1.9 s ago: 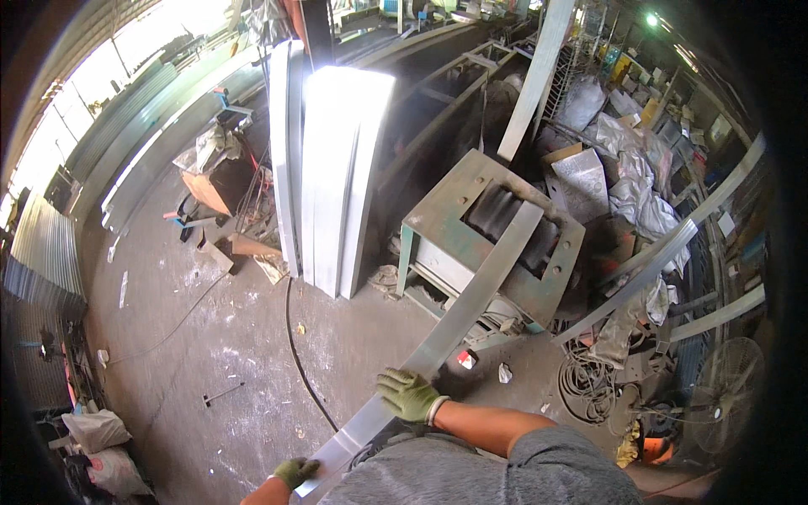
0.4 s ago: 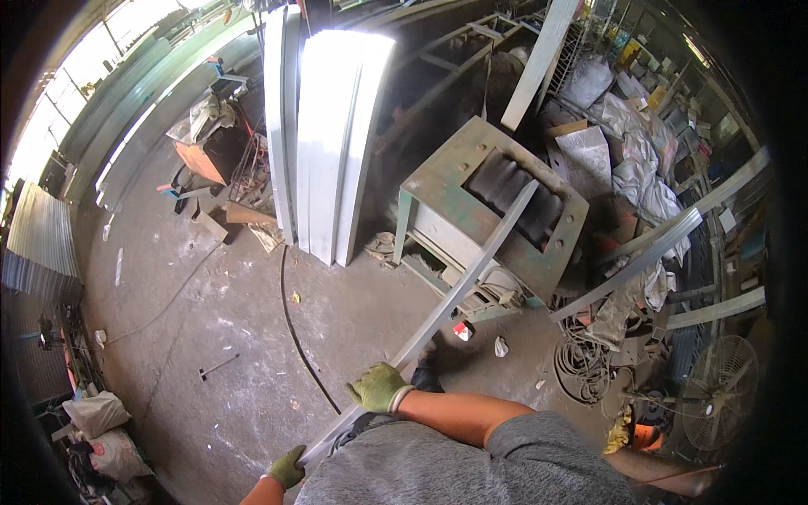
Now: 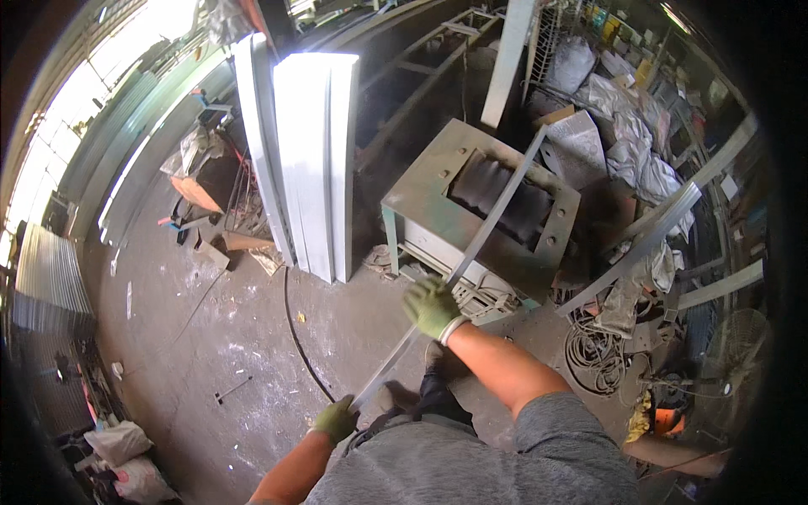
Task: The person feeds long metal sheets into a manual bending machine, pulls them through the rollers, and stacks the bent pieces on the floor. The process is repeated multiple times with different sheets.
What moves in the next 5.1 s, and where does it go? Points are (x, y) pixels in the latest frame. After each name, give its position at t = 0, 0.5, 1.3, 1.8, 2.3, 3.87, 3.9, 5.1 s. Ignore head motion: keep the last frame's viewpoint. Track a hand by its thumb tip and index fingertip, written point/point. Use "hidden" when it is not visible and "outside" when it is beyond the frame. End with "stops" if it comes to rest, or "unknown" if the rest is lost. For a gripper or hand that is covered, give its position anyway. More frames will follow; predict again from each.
long silver metal channel: (460, 271) (517, 167) (498, 204) (433, 312) (457, 280) (433, 332) (433, 332) (505, 198)
left hand: (358, 412)/(355, 403) (465, 257)/(454, 257) (426, 317)/(419, 316) (334, 454)/(331, 442) (360, 409)/(356, 399) (323, 442)/(326, 454) (321, 445)/(324, 457) (453, 290)/(433, 297)
right hand: (404, 306)/(410, 298) (510, 359)/(514, 351) (531, 314)/(535, 307) (418, 336)/(418, 327) (449, 256)/(454, 252) (395, 342)/(401, 337) (392, 347)/(398, 341) (471, 291)/(478, 271)

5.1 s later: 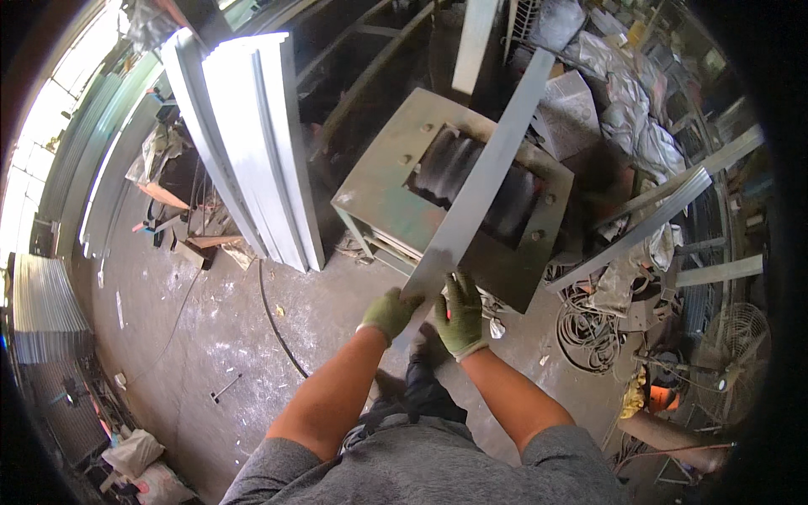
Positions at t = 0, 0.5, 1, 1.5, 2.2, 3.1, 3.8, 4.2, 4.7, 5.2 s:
long silver metal channel: (481, 186) (509, 131) (505, 136) (495, 178) (493, 170) (397, 344) (372, 339) (517, 269) (324, 201) (391, 349)
left hand: (422, 297)/(402, 302) (464, 216)/(442, 221) (435, 266)/(422, 268) (441, 292)/(417, 299) (465, 266)/(444, 262) (327, 447)/(319, 445) (241, 416)/(236, 418) (326, 397)/(317, 373) (209, 398)/(171, 398) (279, 441)/(261, 409)
right hand: (441, 298)/(449, 275) (479, 300)/(486, 281) (449, 243)/(452, 227) (439, 207)/(441, 197) (438, 201)/(441, 201) (320, 410)/(311, 399) (446, 321)/(407, 295) (480, 294)/(475, 275) (417, 339)/(431, 319) (398, 361)/(377, 349)

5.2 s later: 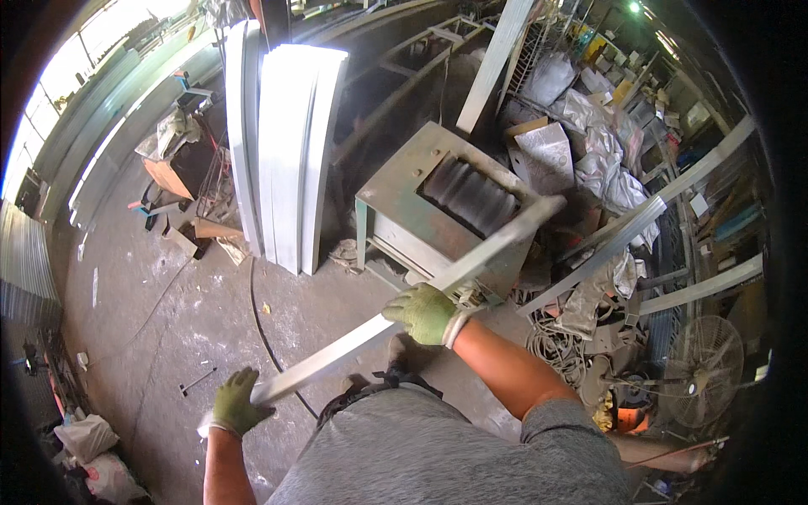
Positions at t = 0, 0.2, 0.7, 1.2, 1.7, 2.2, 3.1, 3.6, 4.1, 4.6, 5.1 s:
long silver metal channel: (398, 316) (405, 298) (437, 258) (419, 288) (397, 325) (414, 296) (438, 262) (431, 279) (405, 319) (389, 340) (420, 295)
left hand: (272, 411)/(258, 375) (293, 420)/(291, 409) (366, 354)/(359, 351) (344, 392)/(337, 385) (314, 436)/(307, 421) (336, 399)/(328, 389) (381, 345)/(368, 351) (370, 348)/(365, 357) (323, 397)/(325, 412) (288, 433)/(292, 447) (351, 374)/(345, 381)
right hand: (404, 324)/(387, 313) (400, 318)/(384, 313) (452, 246)/(444, 242) (421, 289)/(413, 278) (384, 339)/(381, 333) (416, 296)/(411, 290) (423, 232)/(428, 235) (418, 247)/(428, 252) (377, 309)/(387, 311) (339, 362)/(349, 361) (403, 274)/(411, 280)

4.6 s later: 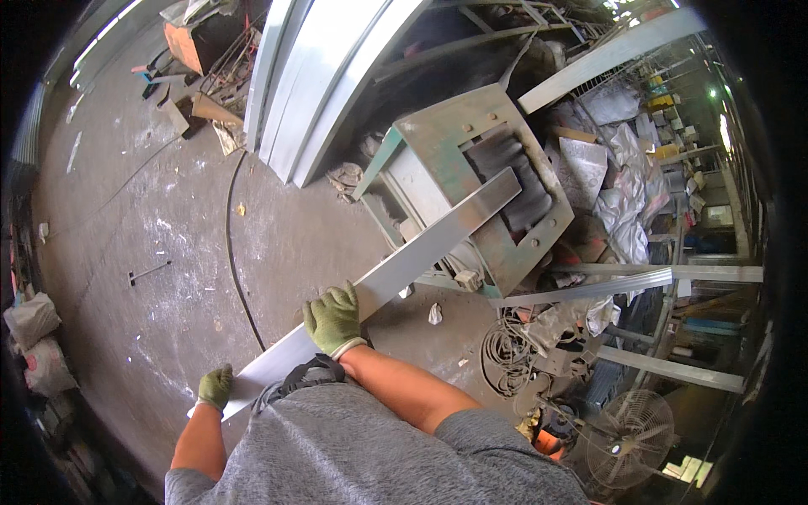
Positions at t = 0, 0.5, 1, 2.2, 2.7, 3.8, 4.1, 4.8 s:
long silver metal channel: (369, 293) (423, 258) (398, 270) (389, 282) (437, 242) (457, 232) (435, 245) (382, 284)
left hand: (231, 363)/(230, 378) (318, 320)/(307, 324) (245, 355)/(244, 361) (273, 379)/(274, 361) (328, 332)/(327, 311) (371, 290)/(350, 294) (331, 311)/(321, 313) (277, 350)/(271, 354)
right hand: (310, 303)/(320, 305) (414, 230)/(419, 238) (329, 304)/(330, 292) (320, 295)/(336, 304) (405, 228)/(417, 243) (434, 196)/(440, 211) (396, 225)/(406, 239) (332, 272)/(344, 284)

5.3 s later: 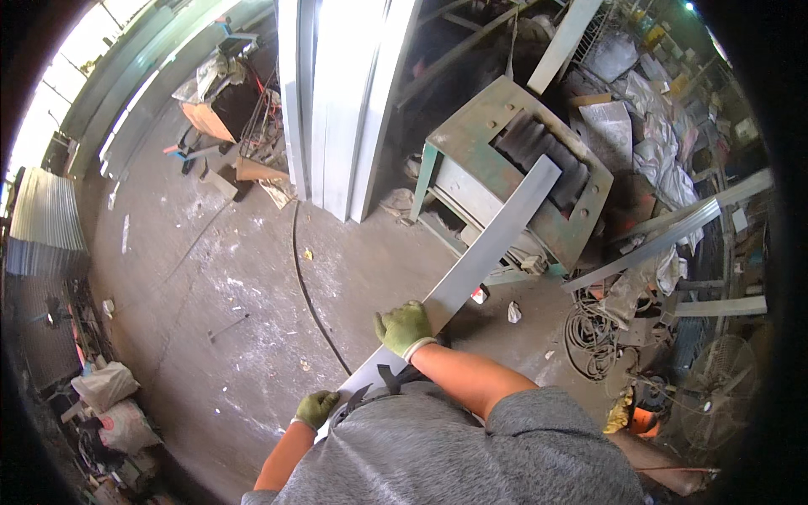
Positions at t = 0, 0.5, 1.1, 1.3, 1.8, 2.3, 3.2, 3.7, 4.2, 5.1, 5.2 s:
long silver metal channel: (433, 311) (442, 245) (483, 231) (476, 207) (435, 209) (387, 151) (383, 107) (389, 93) (380, 107) stops
left hand: (338, 394)/(336, 399) (332, 369)/(324, 364) (362, 350)/(335, 312) (393, 328)/(368, 283) (362, 329)/(334, 301) (313, 368)/(307, 366) (328, 340)/(325, 345) (326, 340)/(325, 344) (329, 346)/(326, 350) (317, 309)/(315, 308) (321, 308)/(319, 307)
right hand: (377, 318)/(390, 325) (466, 255)/(488, 234) (459, 250)/(451, 245) (451, 245)/(442, 240) (463, 165)/(455, 176) (401, 130)/(409, 134) (389, 103)/(393, 105) (386, 94)/(409, 109) (387, 113)/(402, 121) (511, 333)/(514, 344) (515, 339)/(517, 350)

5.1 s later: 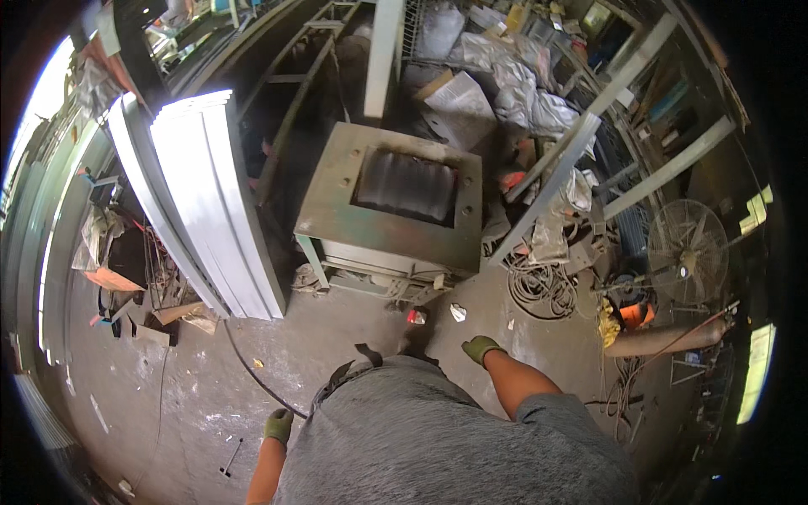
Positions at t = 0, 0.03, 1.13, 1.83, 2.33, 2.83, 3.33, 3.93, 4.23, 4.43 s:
long silver metal channel: (549, 189) (549, 189) (549, 189) (555, 174) (555, 198) (511, 260) (406, 322) (375, 295) (380, 269) (388, 256)
left hand: (291, 412)/(289, 411) (293, 410)/(292, 409) (362, 393)/(355, 395) (418, 380)/(408, 389) (412, 399)/(400, 404) (399, 416)/(360, 406) (372, 454)/(364, 447) (352, 489)/(339, 483) (349, 441)/(338, 436) (351, 426)/(340, 418)
right hand: (459, 343)/(468, 348) (465, 345)/(474, 350) (535, 262)/(549, 262) (554, 147)/(572, 153) (553, 185)/(564, 177) (522, 231)/(523, 221) (433, 238)/(418, 232) (381, 237)/(370, 242) (384, 219)/(378, 232) (393, 211)/(381, 230)

